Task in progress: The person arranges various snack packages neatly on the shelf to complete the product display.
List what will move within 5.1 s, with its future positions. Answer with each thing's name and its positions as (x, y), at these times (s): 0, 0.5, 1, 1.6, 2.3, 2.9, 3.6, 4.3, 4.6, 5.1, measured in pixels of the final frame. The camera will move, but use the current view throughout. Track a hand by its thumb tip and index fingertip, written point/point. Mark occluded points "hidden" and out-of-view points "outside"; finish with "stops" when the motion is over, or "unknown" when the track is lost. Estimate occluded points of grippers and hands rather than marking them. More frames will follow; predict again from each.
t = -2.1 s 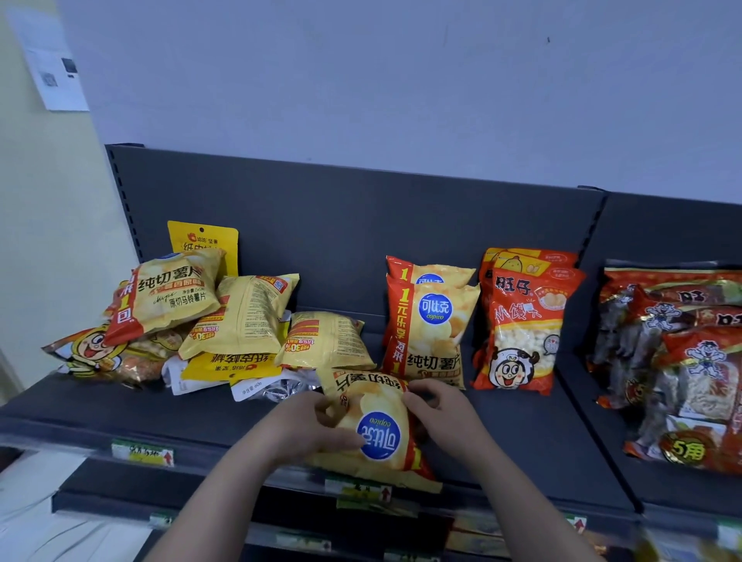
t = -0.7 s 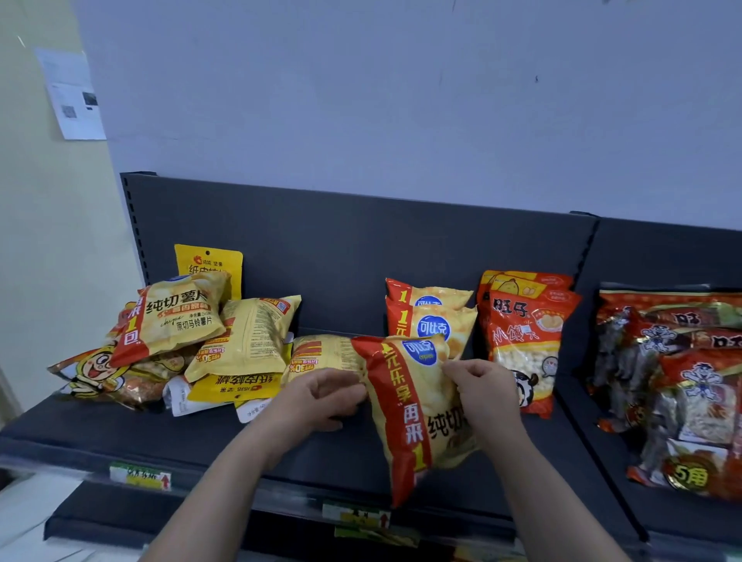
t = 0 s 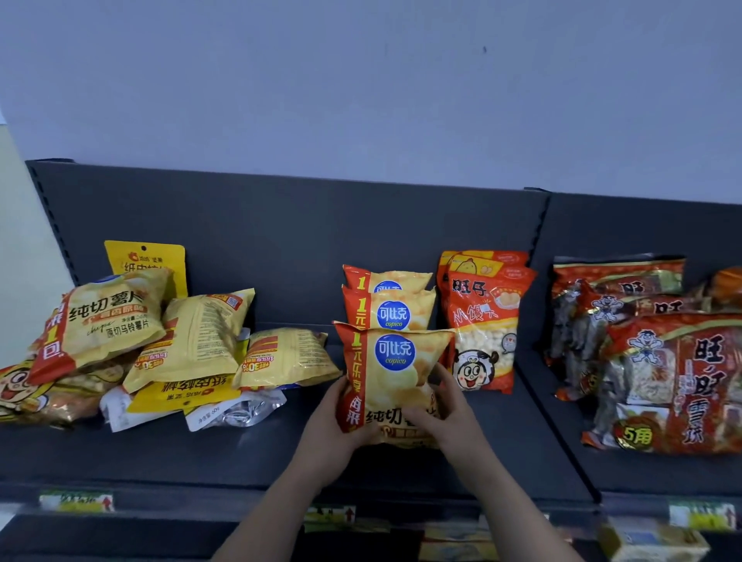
yellow Copico chip bag: (285, 358) (285, 358) (285, 358) (277, 347) (258, 311) (278, 295) (235, 295) stops
yellow Copico chip bag: (194, 338) (194, 338) (194, 338) (194, 338) (194, 338) (194, 338) (194, 338) (203, 334) (210, 341) (209, 335)
left hand: (382, 430)/(353, 377) (378, 427)/(347, 376) (325, 412)/(302, 380) (277, 370)/(276, 327) (257, 283)/(251, 288) (282, 290)/(277, 292) (217, 339)/(198, 308) (181, 365)/(179, 325) (194, 369)/(180, 332) (163, 321)/(181, 319)
right hand: (397, 411)/(422, 362) (405, 418)/(422, 371) (413, 403)/(432, 380) (322, 377)/(323, 368) (293, 330)/(301, 317) (320, 304)/(320, 309) (243, 334)/(252, 334) (231, 357)/(234, 358) (234, 350)/(223, 351) (188, 343)/(178, 334)

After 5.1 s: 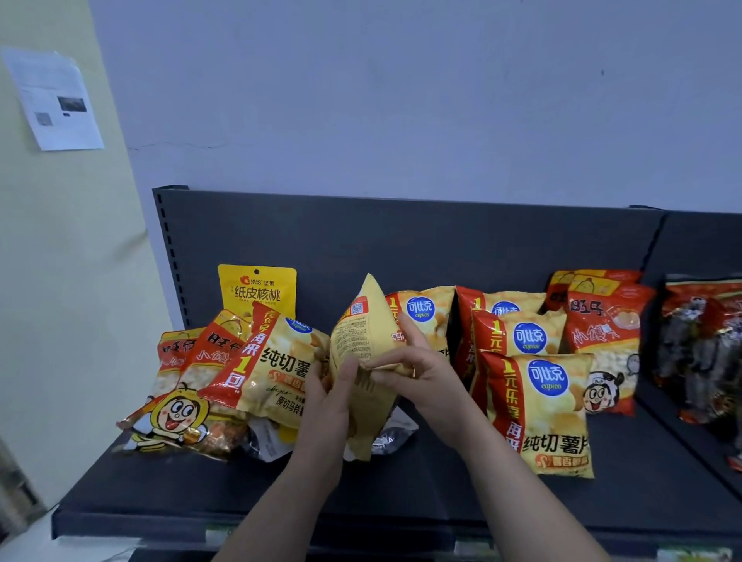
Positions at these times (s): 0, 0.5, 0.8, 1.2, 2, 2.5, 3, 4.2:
yellow Copico chip bag: (366, 362) (386, 358) (405, 350) (418, 347) (402, 368) (410, 349) (415, 352) (422, 335)
left hand: (357, 352)/(330, 345) (417, 365)/(390, 354) (404, 370)/(375, 337) (420, 386)/(394, 340) (394, 354)/(377, 322) (394, 350)/(361, 314) (404, 353)/(388, 334) (275, 342)/(255, 354)
right hand: (369, 373)/(363, 364) (412, 360)/(419, 323) (416, 354)/(417, 351) (429, 350)/(426, 350) (399, 374)/(419, 332) (427, 347)/(432, 329) (428, 346)/(441, 335) (297, 375)/(295, 368)

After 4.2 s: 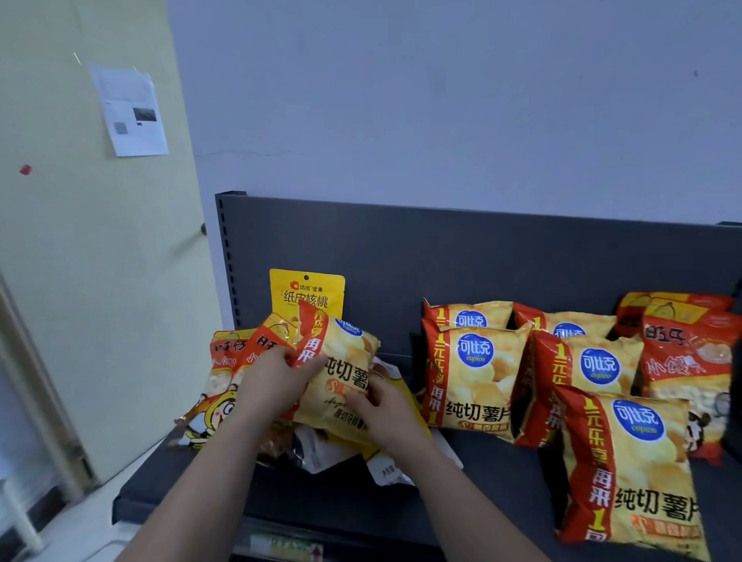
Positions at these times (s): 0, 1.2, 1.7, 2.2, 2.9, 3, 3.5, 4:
yellow Copico chip bag: (630, 469) (630, 469) (630, 469) (625, 443) (599, 446) stops
yellow Copico chip bag: (328, 371) (483, 428) (484, 435) stops
left hand: (326, 352)/(304, 361) (475, 469)/(439, 412) (556, 450)/(523, 391) (614, 471)/(587, 410) (620, 477)/(567, 416) (622, 478)/(570, 418) (528, 503)/(503, 451) (272, 438)/(242, 407)
right hand: (347, 387)/(343, 379) (508, 480)/(523, 436) (634, 470)/(660, 430) (663, 446)/(655, 415) (654, 486)/(662, 440) (668, 485)/(674, 439) (615, 488)/(604, 440) (348, 434)/(352, 408)

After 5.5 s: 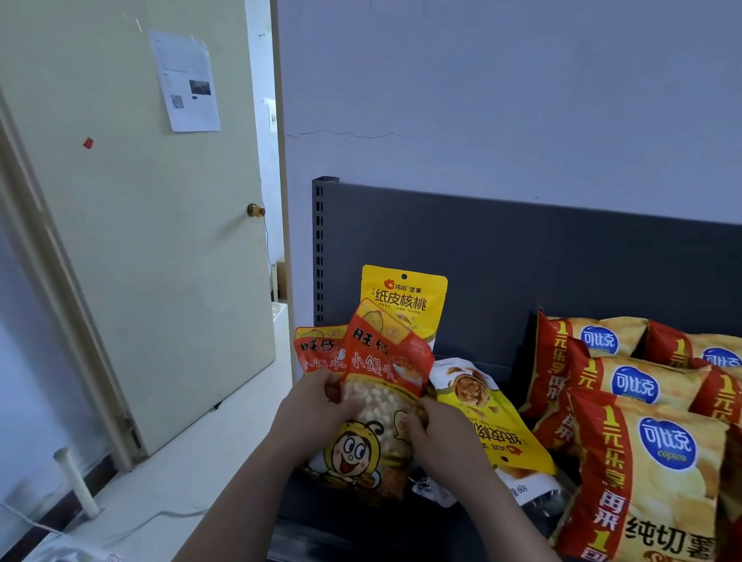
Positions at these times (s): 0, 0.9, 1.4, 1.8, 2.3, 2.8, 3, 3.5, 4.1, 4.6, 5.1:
red Wangzai mini bun bag: (373, 400) (335, 386) (355, 360) (550, 342) outside outside outside outside outside outside outside
left hand: (365, 398)/(351, 389) (324, 376)/(320, 381) (342, 350)/(336, 342) (543, 344)/(526, 324) outside outside outside outside outside outside (539, 504)/(498, 478)
right hand: (407, 407)/(416, 428) (367, 379)/(381, 404) (389, 358)/(388, 357) (608, 338)/(614, 326) outside outside outside outside outside outside (610, 524)/(569, 457)

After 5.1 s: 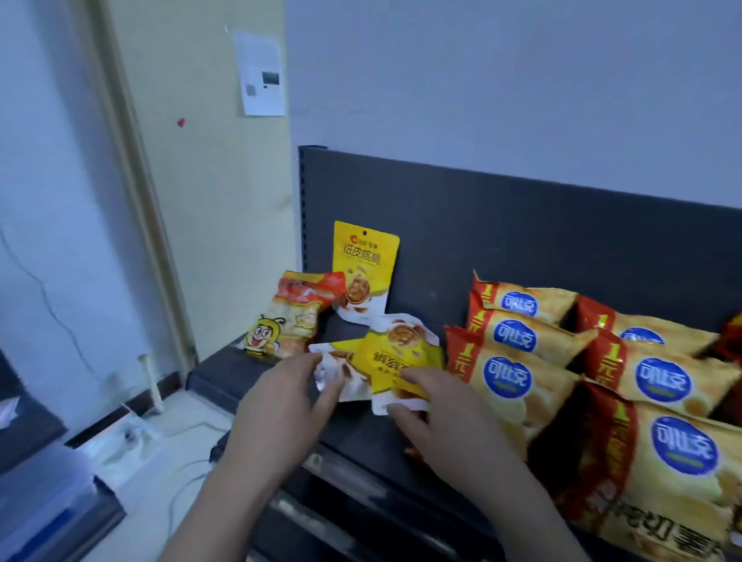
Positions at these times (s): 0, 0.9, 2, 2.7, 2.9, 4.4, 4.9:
red Wangzai mini bun bag: (292, 313) (291, 305) (686, 396) outside outside hidden hidden
yellow and white walnut pouch: (398, 351) (398, 351) (398, 351) (398, 351) (398, 351) (398, 351) (372, 335)
left hand: (343, 373)/(331, 358) (264, 309)/(261, 310) (661, 400)/(651, 395) outside outside (334, 372)/(327, 356) (333, 359)/(340, 350)
right hand: (386, 395)/(392, 357) (278, 315)/(284, 312) outside outside outside (373, 386)/(376, 368) (391, 341)/(383, 351)

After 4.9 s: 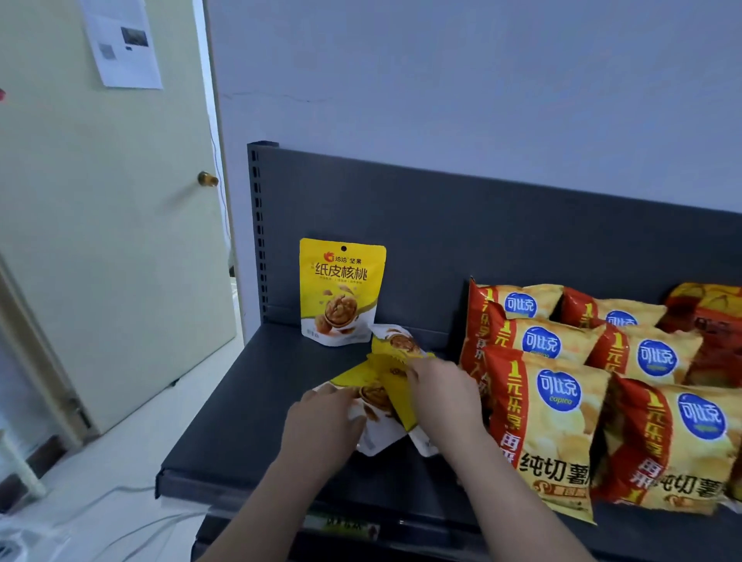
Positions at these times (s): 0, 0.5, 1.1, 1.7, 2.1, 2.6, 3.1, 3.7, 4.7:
yellow and white walnut pouch: (400, 369) (396, 305) (340, 292) (329, 305) (333, 266) stops
pair of yellow and white walnut pouches: (365, 408) (365, 408) (365, 408) (365, 408) (364, 404) (347, 355) (311, 319) (295, 318) (306, 317)
yellow and white walnut pouch: (350, 313) (350, 313) (350, 313) (350, 313) (350, 313) (350, 313) (350, 313) (350, 313) (385, 363)
left hand: (363, 406)/(360, 391) (389, 365)/(361, 307) (304, 295)/(314, 303) (305, 318)/(291, 322) (359, 385)/(338, 377) (348, 335)/(333, 337) (298, 335)/(298, 331) (298, 343)/(296, 320) (398, 390)/(394, 373)
right hand: (424, 371)/(413, 382) (404, 272)/(401, 289) (360, 295)/(369, 283) (371, 331)/(391, 311) (390, 391)/(408, 378) (387, 370)/(407, 351) (352, 362)/(358, 368) (356, 354)/(361, 361) (424, 403)/(425, 416)

